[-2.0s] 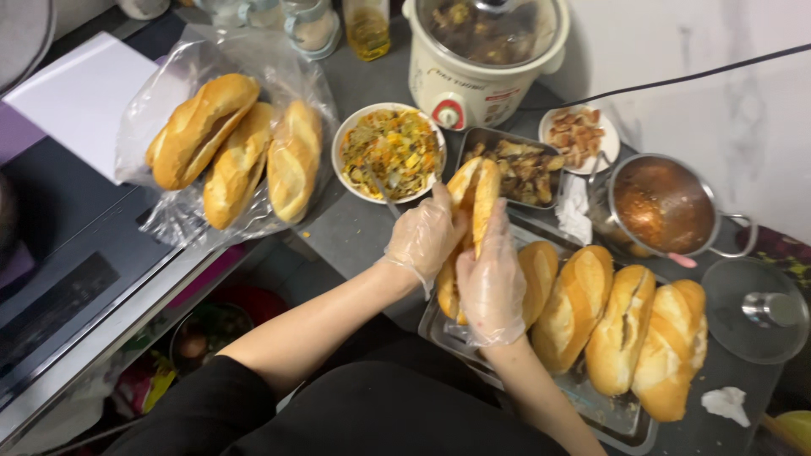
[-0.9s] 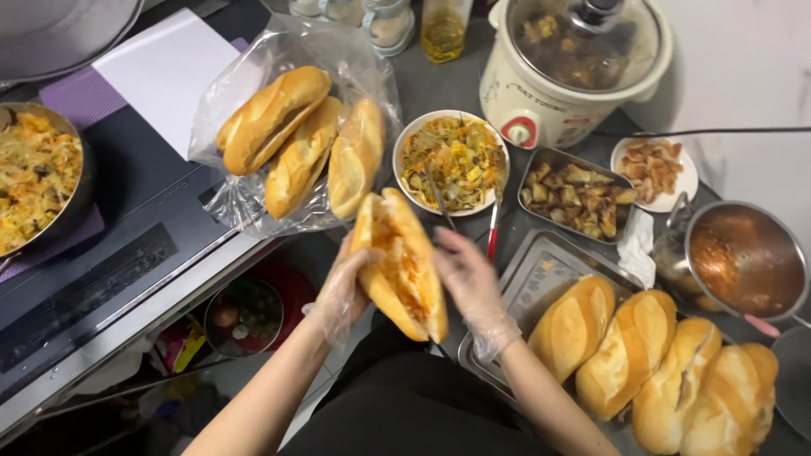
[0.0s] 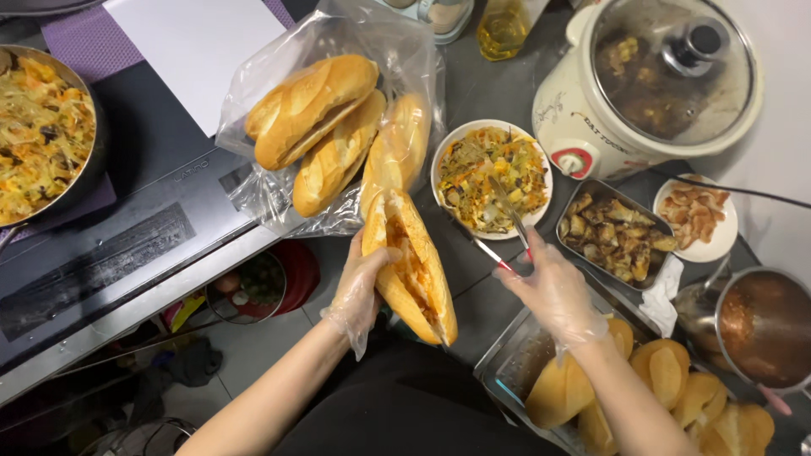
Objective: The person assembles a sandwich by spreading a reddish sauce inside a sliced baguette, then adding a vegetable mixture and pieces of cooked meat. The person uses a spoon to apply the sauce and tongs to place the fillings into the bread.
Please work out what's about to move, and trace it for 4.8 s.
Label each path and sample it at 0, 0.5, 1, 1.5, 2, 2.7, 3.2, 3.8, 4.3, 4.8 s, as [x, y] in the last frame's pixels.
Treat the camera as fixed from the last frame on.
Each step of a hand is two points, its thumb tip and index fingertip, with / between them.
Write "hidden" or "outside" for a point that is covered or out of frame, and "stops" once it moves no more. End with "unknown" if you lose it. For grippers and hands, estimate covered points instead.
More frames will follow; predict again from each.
sliced baguette: [408, 266] [409, 255] [424, 250] [456, 222] [467, 212] [485, 232] [485, 228] [483, 220] [465, 216] [454, 222]
red-handled metal tongs: [499, 233] [488, 220] [544, 197] [560, 195] [506, 274] [528, 248] [529, 253] [538, 283] [550, 282] [540, 212]
portion of shredded vegetables: hidden [480, 192] [532, 150] [544, 135] [480, 230] [493, 235] [487, 216] [488, 219] [466, 217] [452, 220]
left hand: [404, 254]/[375, 220] [403, 244]/[378, 211] [424, 230]/[400, 194] [450, 207]/[429, 175] [456, 213]/[439, 170] [473, 231]/[454, 185] [471, 228]/[451, 186] [475, 225]/[446, 175] [451, 213]/[427, 171] [446, 217]/[407, 181]
right hand: [498, 275]/[525, 233] [497, 256]/[512, 219] [556, 242]/[573, 216] [567, 245]/[590, 210] [515, 315]/[529, 271] [545, 294]/[551, 252] [548, 302]/[558, 250] [557, 333]/[566, 284] [575, 320]/[572, 284] [545, 245]/[564, 227]

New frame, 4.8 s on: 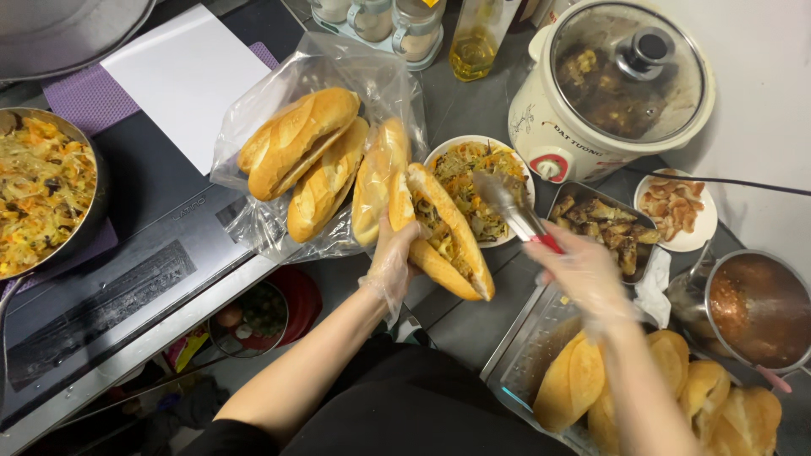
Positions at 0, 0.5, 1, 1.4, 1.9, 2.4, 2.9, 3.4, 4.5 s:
sliced baguette: [440, 233] [430, 238] [432, 235] [428, 238] [429, 237] [450, 237] [449, 237] [455, 232] [469, 239]
red-handled metal tongs: [517, 215] [481, 194] [539, 175] [498, 225] [521, 205] [494, 229] [491, 261] [494, 267] [528, 236]
portion of shredded vegetables: [438, 232] [430, 238] [431, 233] [427, 235] [429, 237] [452, 242] hidden hidden hidden
portion of shredded vegetables: hidden [463, 170] [501, 127] [478, 198] [504, 167] [445, 186] [447, 218] [452, 227] [465, 229]
left hand: [431, 229]/[393, 199] [419, 234]/[380, 207] [422, 233]/[384, 205] [418, 237]/[381, 208] [420, 232]/[383, 204] [434, 239]/[415, 199] [433, 236]/[413, 191] [437, 236]/[417, 196] [449, 240]/[436, 189]
right hand: [527, 247]/[544, 228] [488, 223]/[492, 197] [545, 221]/[567, 186] [502, 261]/[520, 232] [536, 243]/[546, 216] [509, 283]/[520, 234] [512, 304]/[516, 269] [514, 312]/[516, 273] [542, 283]/[552, 252]

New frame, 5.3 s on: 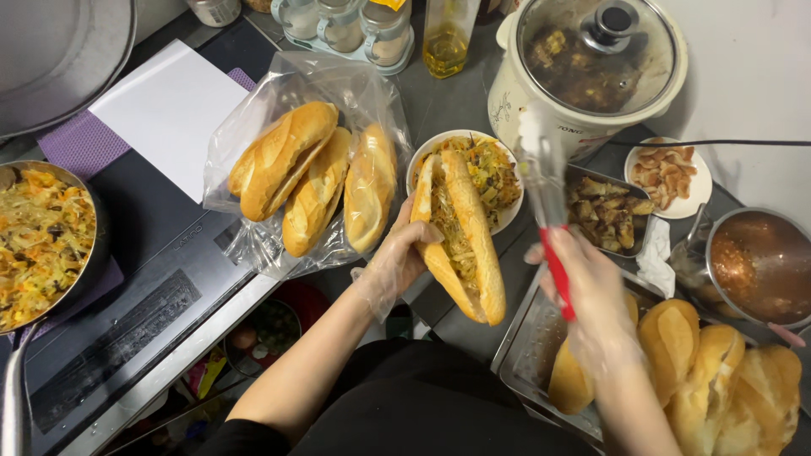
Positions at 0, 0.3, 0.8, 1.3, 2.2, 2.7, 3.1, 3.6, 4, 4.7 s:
sliced baguette: [459, 236] [443, 243] [457, 241] [465, 239] [474, 235] [476, 232] [474, 230] [479, 251] [474, 265] [473, 270]
red-handled metal tongs: [549, 213] [488, 207] [528, 266] stops
portion of shredded vegetables: [450, 228] [430, 238] [451, 234] [461, 205] [475, 227] [475, 226] [469, 223] [467, 243] [462, 253] [460, 254]
left hand: [435, 239]/[426, 186] [417, 237]/[423, 192] [443, 241]/[428, 193] [469, 236]/[437, 190] [470, 236]/[436, 187] [471, 236]/[433, 188] [459, 242]/[432, 183] [456, 248]/[456, 184] [459, 256]/[474, 193] [459, 257]/[479, 196]
right hand: [558, 227]/[542, 225] [478, 242]/[500, 228] [492, 205]/[485, 207] [467, 239]/[467, 220] [496, 216]/[504, 214] [490, 222]/[510, 211] [509, 224]/[517, 219] [513, 215]/[511, 201] [509, 239]/[512, 238] [509, 244]/[515, 239]

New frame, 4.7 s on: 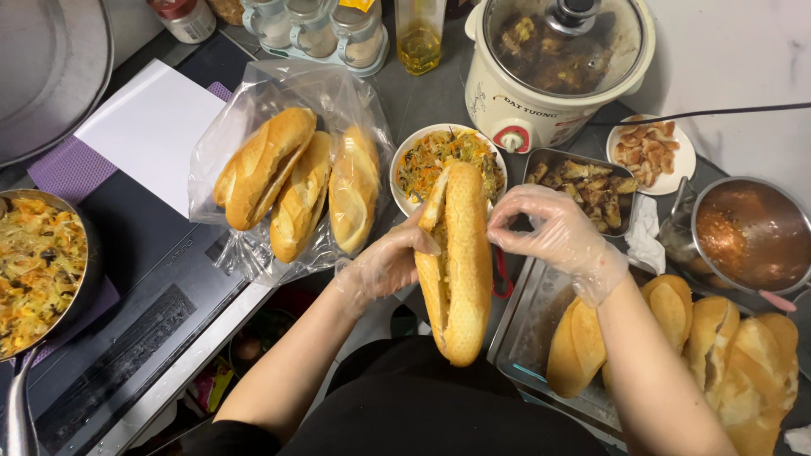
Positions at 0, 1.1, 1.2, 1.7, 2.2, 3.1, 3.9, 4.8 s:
sliced baguette: [454, 262] [452, 256] [451, 255] [447, 217] [454, 222] [448, 211] [454, 203] [458, 232]
portion of shredded vegetables: [440, 247] [444, 247] [443, 248] [445, 214] [451, 220] [447, 203] [449, 198] [457, 229]
left hand: [437, 250]/[455, 189] [436, 245]/[455, 182] [428, 246]/[442, 190] [438, 215]/[410, 171] [443, 222]/[411, 175] [447, 212]/[406, 166] [432, 220]/[402, 162] [446, 232]/[411, 191]
right hand: [485, 233]/[490, 228] [501, 239]/[504, 231] [506, 238]/[509, 228] [472, 279]/[479, 275] [481, 238]/[485, 237] [473, 239]/[481, 238] [501, 252]/[481, 249] [556, 197]/[567, 181]

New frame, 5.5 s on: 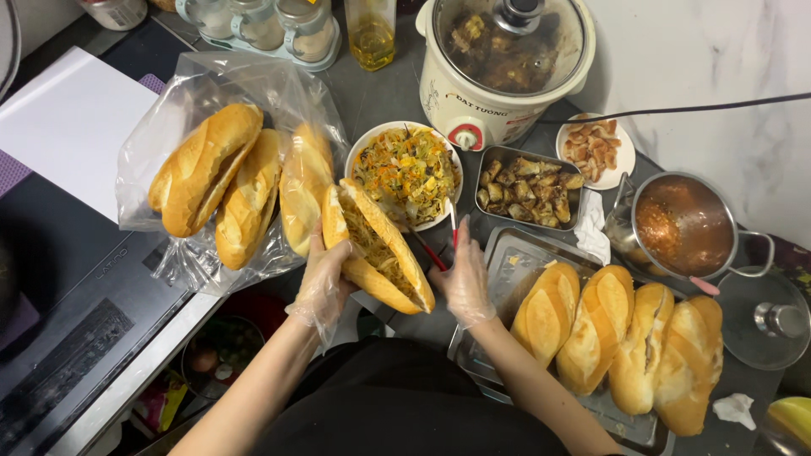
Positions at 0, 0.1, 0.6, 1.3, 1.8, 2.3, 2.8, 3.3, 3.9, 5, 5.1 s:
sliced baguette: [376, 247] [379, 248] [403, 243] [413, 230] [426, 243] [427, 244] [421, 239] [429, 238] [425, 234] stops
portion of shredded vegetables: [373, 243] [375, 244] [401, 239] hidden hidden hidden hidden hidden hidden hidden hidden
browned meat pieces: hidden hidden [524, 194] [421, 214] [414, 212] [416, 210] [417, 210] [417, 205] [413, 204] stops
browned meat pieces: hidden hidden hidden hidden [521, 197] [512, 184] [431, 235] [432, 241] [427, 231] [424, 239] [426, 238]
left hand: [359, 249]/[319, 214] [361, 251]/[322, 215] [391, 247]/[357, 203] [420, 240]/[385, 199] [417, 248]/[381, 206] [416, 245]/[379, 203] [420, 245]/[384, 204] [421, 245]/[379, 202] [416, 240]/[375, 197] stops
right hand: [432, 271]/[463, 221] [434, 269]/[466, 220] [513, 197]/[526, 178] [415, 217]/[420, 209] [521, 199]/[517, 188] [506, 196]/[519, 180] [429, 252]/[435, 228] [455, 219]/[463, 226] [505, 200]/[512, 184] [550, 215]/[554, 209] [541, 215]/[546, 207]

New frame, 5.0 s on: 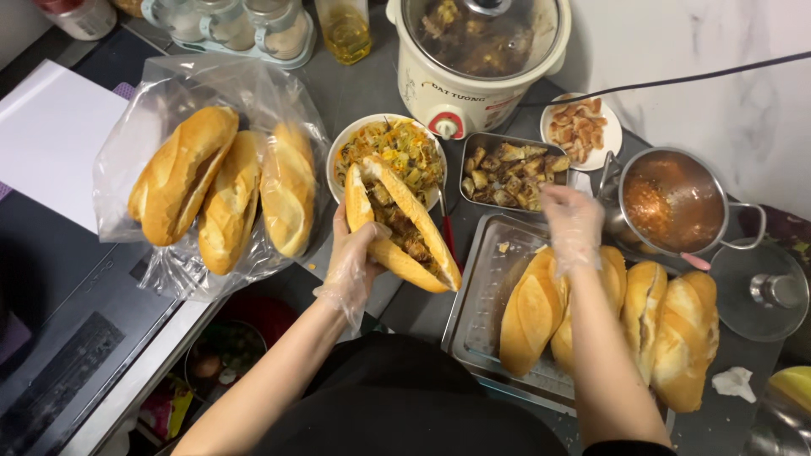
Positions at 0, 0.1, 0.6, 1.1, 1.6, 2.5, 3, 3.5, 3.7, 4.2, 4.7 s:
sliced baguette: [399, 225] [402, 225] [407, 226] [409, 225] [414, 219] [450, 209] [450, 212] [447, 216] [451, 221] [445, 224] [452, 235]
browned meat pieces: [381, 196] [384, 196] [388, 195] [391, 194] [399, 190] [437, 178] hidden hidden hidden hidden hidden
browned meat pieces: [403, 231] [405, 230] [410, 231] [413, 230] [419, 226] [454, 216] [457, 224] [455, 228] [460, 235] [454, 241] [463, 255]
pale thin meat slices: hidden hidden hidden hidden hidden [578, 137] [450, 170] [449, 174] [448, 180] [442, 189] [459, 175]
left hand: [388, 230]/[348, 194] [390, 231]/[349, 195] [394, 230]/[355, 194] [398, 233]/[358, 192] [402, 233]/[363, 186] [434, 213]/[409, 174] [440, 212]/[412, 171] [434, 215]/[406, 176] [441, 222]/[411, 180] [436, 226]/[407, 184] [452, 238]/[423, 188]
right hand: [534, 198]/[539, 192] [526, 199]/[531, 191] [550, 212]/[557, 204] [546, 215]/[551, 206] [459, 229]/[470, 204] [579, 137]/[596, 146] [453, 175]/[453, 154] [459, 185]/[454, 157] [449, 186]/[442, 168] [445, 195]/[436, 183] [452, 183]/[452, 168]

